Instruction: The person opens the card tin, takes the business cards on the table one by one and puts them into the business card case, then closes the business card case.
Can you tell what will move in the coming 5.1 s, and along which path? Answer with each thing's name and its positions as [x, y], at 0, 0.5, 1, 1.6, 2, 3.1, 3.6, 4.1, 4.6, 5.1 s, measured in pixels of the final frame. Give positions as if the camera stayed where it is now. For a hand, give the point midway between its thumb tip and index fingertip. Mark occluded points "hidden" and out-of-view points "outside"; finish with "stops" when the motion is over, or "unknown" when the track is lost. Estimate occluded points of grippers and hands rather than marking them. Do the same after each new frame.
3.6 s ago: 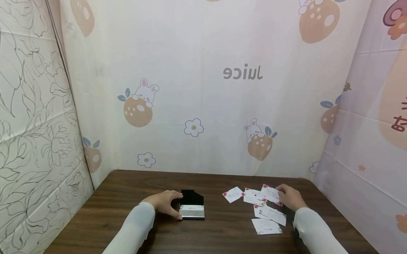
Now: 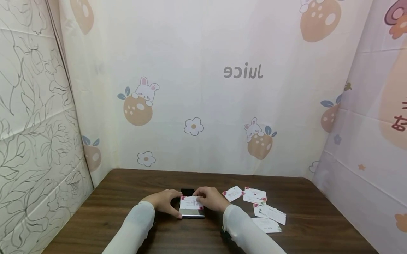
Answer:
right hand: [201, 200] [201, 205] [201, 207] [201, 208] [201, 208] [228, 190] [236, 195] stops

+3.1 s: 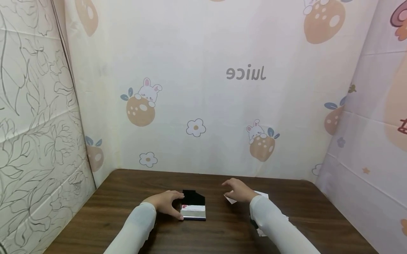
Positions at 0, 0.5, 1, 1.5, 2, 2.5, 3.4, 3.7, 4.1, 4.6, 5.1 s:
white business card with red flowers: [231, 199] [232, 196] [233, 196] [233, 195] [233, 195] [234, 194] [232, 193] [227, 193] [213, 193] [197, 197] [194, 200]
right hand: [230, 192] [237, 197] [240, 196] [239, 195] [239, 196] [242, 192] [242, 190] [237, 189] [222, 189] [207, 192] [203, 195]

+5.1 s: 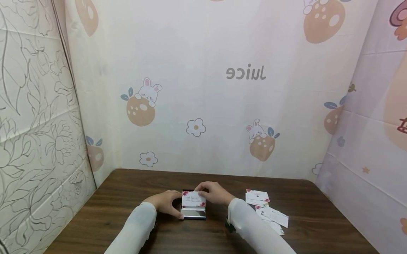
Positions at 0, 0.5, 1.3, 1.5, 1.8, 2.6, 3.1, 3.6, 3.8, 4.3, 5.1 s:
white business card with red flowers: [194, 199] [193, 201] [193, 205] stops
right hand: [203, 195] [203, 197] [202, 203] [202, 206] [202, 208] [204, 207] [221, 200] [242, 197] [250, 197] [264, 197] [267, 196]

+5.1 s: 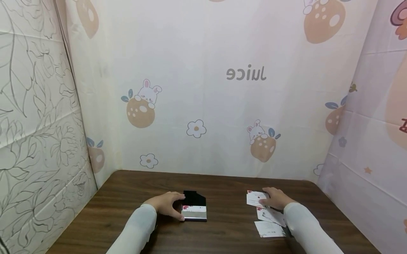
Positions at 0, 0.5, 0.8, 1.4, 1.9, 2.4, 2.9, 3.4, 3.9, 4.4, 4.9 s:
white business card with red flowers and a red dot: [257, 198] [256, 196] [256, 196] [257, 195] [258, 194] [258, 194] [259, 194] [250, 192] [234, 193] [211, 196] [195, 200]
right hand: [268, 197] [269, 198] [269, 199] [269, 199] [268, 198] [270, 194] [270, 191] [262, 190] [244, 189] [221, 192] [205, 194]

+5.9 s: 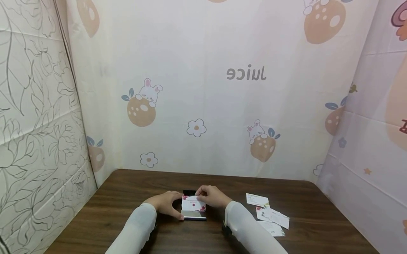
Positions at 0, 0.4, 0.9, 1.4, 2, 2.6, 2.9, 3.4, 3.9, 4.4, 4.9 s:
right hand: [203, 200] [202, 206] [203, 210] [203, 211] [203, 207] [218, 206] [235, 205] [261, 204] [278, 211] [284, 217] [284, 219]

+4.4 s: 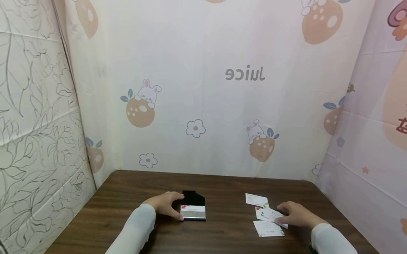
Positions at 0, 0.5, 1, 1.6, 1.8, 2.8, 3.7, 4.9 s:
white business card with green leaves: [273, 217] [273, 217] [274, 217] [275, 217] [275, 216] [272, 212] [236, 201] [196, 201]
right hand: [283, 216] [283, 218] [283, 218] [285, 216] [285, 214] [281, 207] [245, 196] [204, 195]

